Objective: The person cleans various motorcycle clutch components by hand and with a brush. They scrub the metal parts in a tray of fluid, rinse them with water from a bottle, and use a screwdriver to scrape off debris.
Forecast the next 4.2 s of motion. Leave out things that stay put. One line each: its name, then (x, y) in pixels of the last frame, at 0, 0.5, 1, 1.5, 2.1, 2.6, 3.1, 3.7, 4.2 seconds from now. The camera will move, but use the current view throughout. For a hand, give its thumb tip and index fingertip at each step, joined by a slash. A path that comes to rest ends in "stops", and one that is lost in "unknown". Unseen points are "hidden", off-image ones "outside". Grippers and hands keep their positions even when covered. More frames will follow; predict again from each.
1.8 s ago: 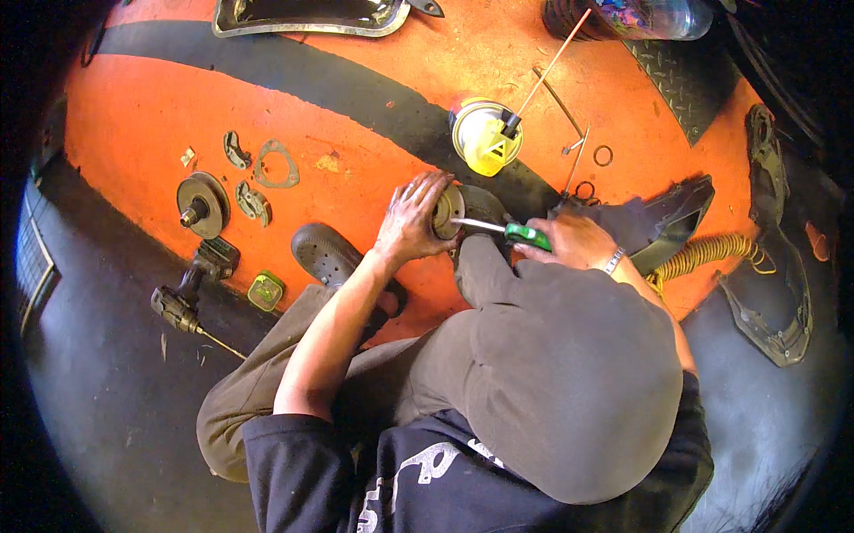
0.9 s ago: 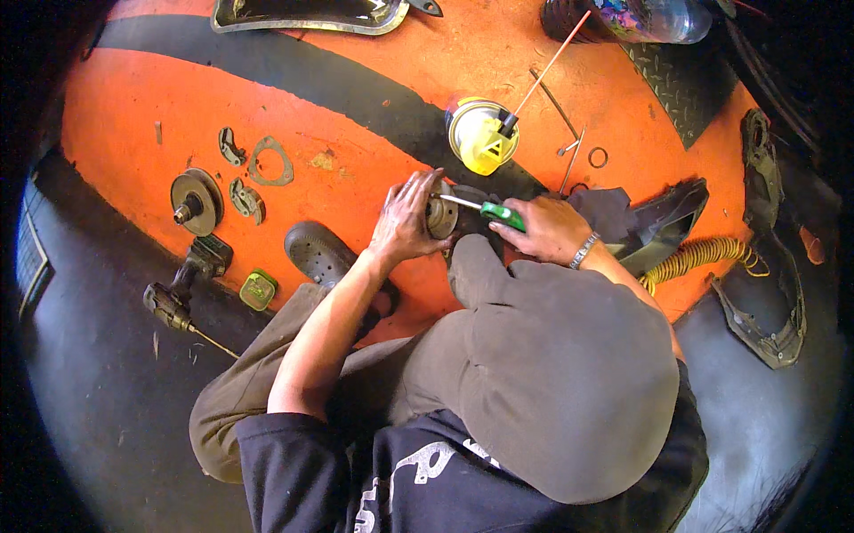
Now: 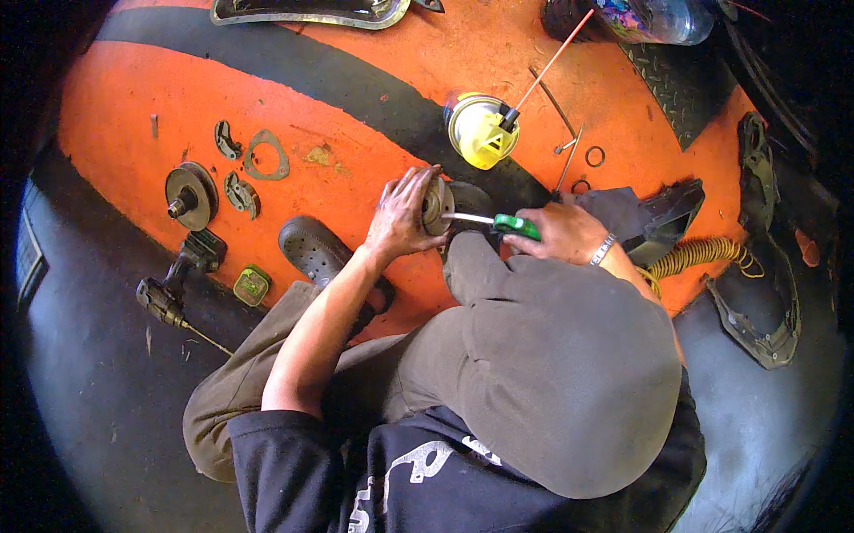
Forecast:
round clutch plate with three pins: (436, 207) (432, 208) (384, 199) (385, 210) (331, 200) (307, 198) (353, 156) stops
green air blow gun: (512, 225) (538, 210) (503, 234) (487, 227) (548, 184) hidden hidden hidden (457, 202)
small grease tub with green lid: (251, 285) (251, 285) (251, 285) (251, 285) (251, 285) (251, 285) (251, 285) (255, 252) (259, 246)
left hand: (446, 233)/(437, 168) (448, 228)/(436, 170) (358, 172)/(388, 161) (362, 183)/(395, 170) (343, 202)/(343, 169) (295, 168)/(323, 157) (305, 167)/(298, 153) (274, 272)/(265, 259) (272, 279)/(271, 265)
right hand: (508, 247)/(523, 235) (534, 226)/(547, 220) (505, 255)/(512, 236) (489, 248)/(496, 233) (537, 204)/(551, 190) (618, 203)/(638, 201) (347, 241)/(359, 213) (296, 227)/(295, 212) (294, 236)/(282, 237)

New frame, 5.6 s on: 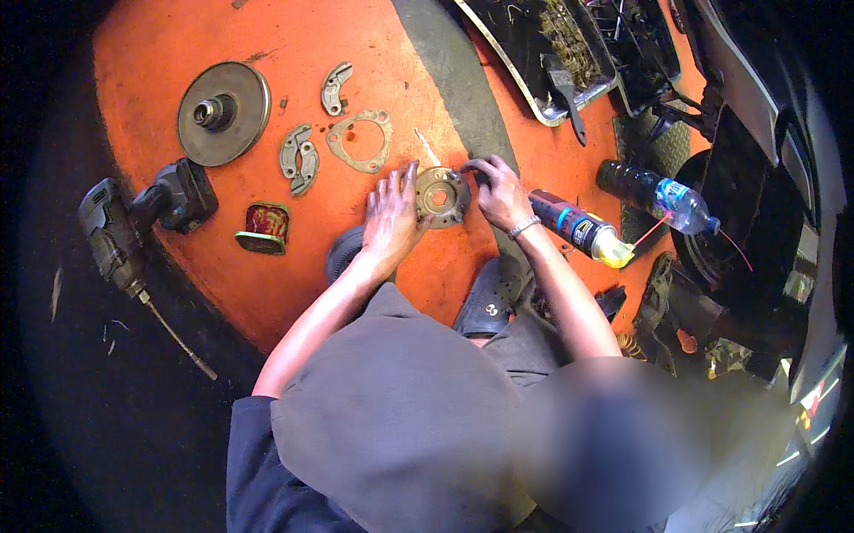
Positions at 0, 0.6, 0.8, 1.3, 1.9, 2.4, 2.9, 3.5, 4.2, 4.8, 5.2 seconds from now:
round clutch plate with three pins: (439, 197) (439, 201) (442, 202) (438, 196) (453, 205) (440, 184) (419, 153) (432, 152) (446, 154) (446, 155) (435, 136)
left hand: (428, 218)/(411, 162) (424, 211)/(425, 178) (429, 211)/(430, 184) (430, 211)/(422, 179) (445, 205)/(458, 191) (423, 199)/(428, 184) (394, 169)/(396, 141) (400, 170)/(403, 135) (416, 170)/(427, 135) (414, 174)/(444, 135) (410, 149)/(407, 115)
right hand: (479, 182)/(465, 170) (488, 196)/(466, 181) (492, 208)/(469, 185) (466, 207)/(448, 182) (310, 201)/(295, 201) (370, 184)/(329, 171) (556, 173)/(492, 160) (578, 195)/(499, 177) (531, 198)/(496, 183) (543, 201)/(490, 184) (575, 191)/(497, 152)

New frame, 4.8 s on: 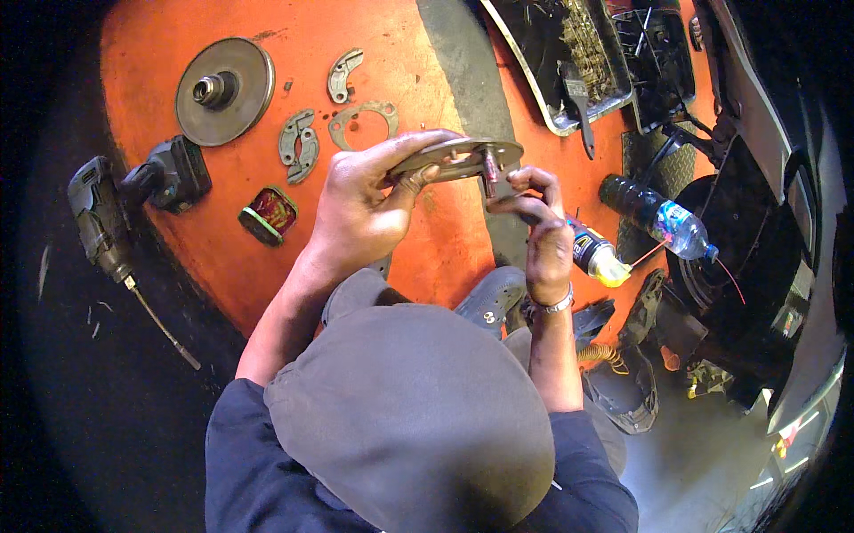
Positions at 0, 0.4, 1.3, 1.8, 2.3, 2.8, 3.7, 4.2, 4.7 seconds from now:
round clutch plate with three pins: (454, 160) (444, 139) (441, 134) (442, 141) (450, 142) (442, 130) (449, 143) (456, 154) (458, 150)
left hand: (418, 176)/(455, 139) (416, 150)/(416, 112) (424, 153)/(418, 105) (422, 160)/(425, 114) (427, 160)/(425, 119) (427, 157)/(413, 119) (427, 167)/(420, 126) (430, 174)/(438, 132) (432, 172)/(445, 135)
right hand: (549, 220)/(495, 193) (583, 211)/(506, 160) (530, 200)/(508, 158) (536, 187)/(497, 150) (579, 174)/(518, 158) (560, 192)/(499, 136) (560, 199)/(512, 159) (527, 223)/(492, 143) (527, 232)/(493, 152)

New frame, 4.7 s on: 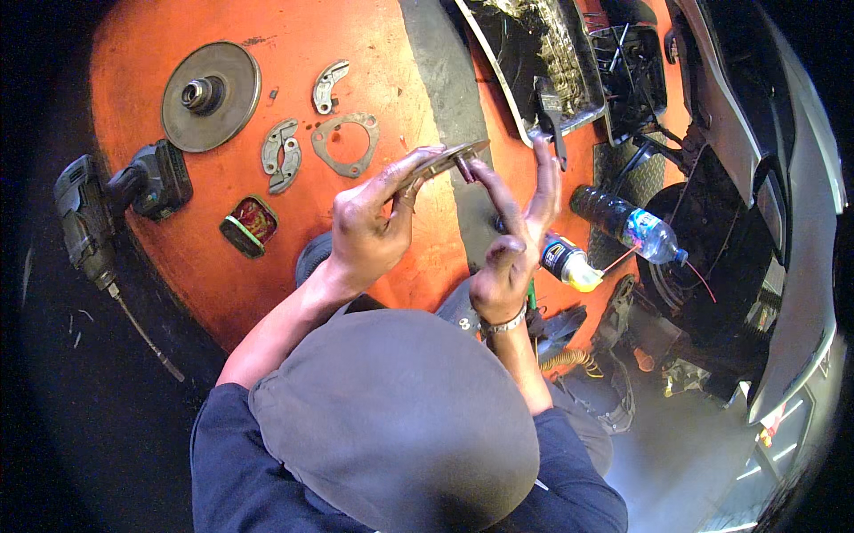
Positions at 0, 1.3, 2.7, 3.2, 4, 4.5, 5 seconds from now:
round clutch plate with three pins: (440, 164) (380, 128) (366, 118) (383, 127) (393, 105) (381, 111) (380, 108)
left hand: (415, 184)/(429, 149) (369, 162)/(374, 119) (297, 153)/(298, 103) (324, 173)/(321, 118) (326, 167)/(328, 111) (329, 153)/(327, 103) (332, 135)/(335, 90)
right hand: (508, 239)/(474, 165) (388, 214)/(393, 206) (396, 251)/(364, 177) (373, 258)/(371, 182) (360, 249)/(379, 175) (346, 262)/(365, 202) (390, 246)/(404, 171)

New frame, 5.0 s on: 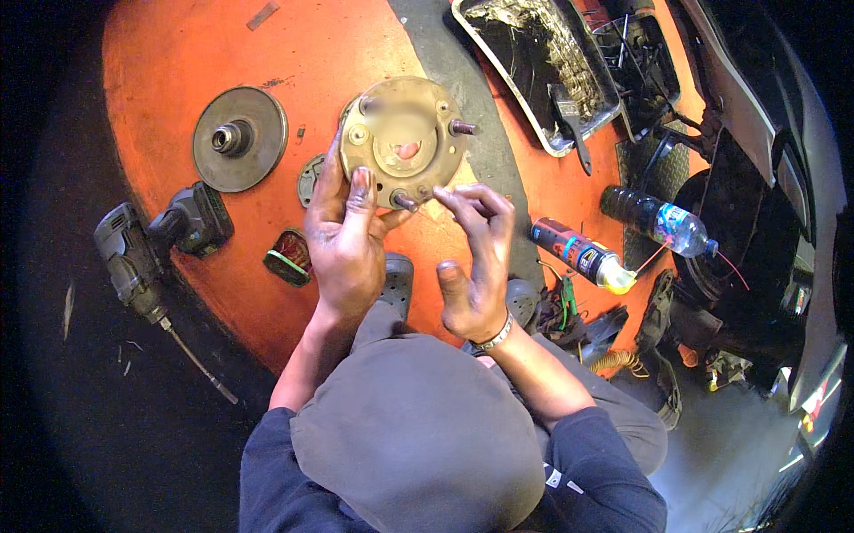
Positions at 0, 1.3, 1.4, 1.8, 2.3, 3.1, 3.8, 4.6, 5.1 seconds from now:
round clutch plate with three pins: (403, 144) (419, 166) (422, 165) (426, 169) (408, 170) (464, 182) stops
curved metal clutch shoe: (351, 117) (351, 117) (351, 117) (351, 117) (351, 117) (351, 117) (361, 118) (401, 161) (277, 203)
left hand: (362, 172)/(359, 129) (403, 172)/(396, 130) (409, 174)/(400, 131) (410, 178)/(402, 137) (386, 179)/(383, 147) (457, 181)/(456, 154) (403, 230)/(410, 216) (383, 161)/(404, 135) (254, 187)/(279, 164)
right hand: (427, 273)/(434, 199) (436, 272)/(434, 211) (430, 276)/(438, 209) (435, 275)/(457, 237) (461, 262)/(481, 221) (506, 166)/(513, 150) (375, 120)/(372, 113) (418, 185)/(409, 193) (383, 171)/(381, 151)

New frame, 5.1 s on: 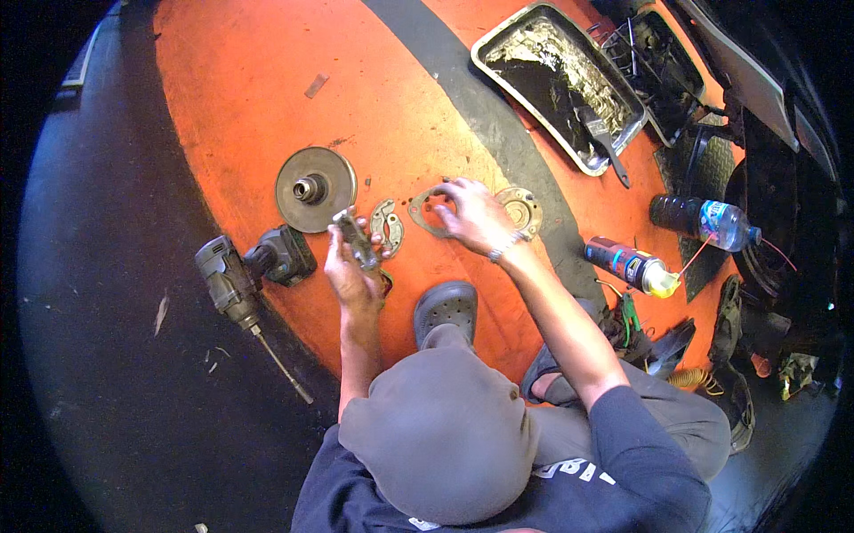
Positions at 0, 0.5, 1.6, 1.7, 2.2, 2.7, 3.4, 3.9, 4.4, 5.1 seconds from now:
curved metal clutch shoe: (355, 239) (334, 247) (343, 229) (338, 233) (354, 219) (356, 208) (397, 126) (563, 61) (551, 9) (553, 83)
curved metal clutch shoe: (380, 220) (380, 227) (396, 229) (393, 229) hidden hidden (469, 174) (579, 107) (560, 39) (557, 109)
curved metal clutch shoe: (395, 236) (395, 236) (395, 236) (395, 236) (395, 236) (401, 249) (455, 206) (598, 57) (651, 54) (582, 128)
left hand: (334, 226)/(353, 207) (320, 234)/(327, 215) (326, 214)/(334, 199) (326, 213)/(335, 198) (331, 205)/(346, 194) (346, 191)/(355, 177) (384, 92)/(397, 86) (548, 16)/(601, 46) outside/(559, 19) (563, 99)/(557, 92)
right hand: (442, 208)/(440, 191) (400, 240)/(374, 220) (406, 245)/(385, 225) (405, 245)/(386, 226) (394, 261)/(380, 238) (400, 253)/(401, 228) (458, 181)/(453, 170) (568, 53)/(562, 44) (642, 70)/(631, 59) (592, 141)/(581, 126)

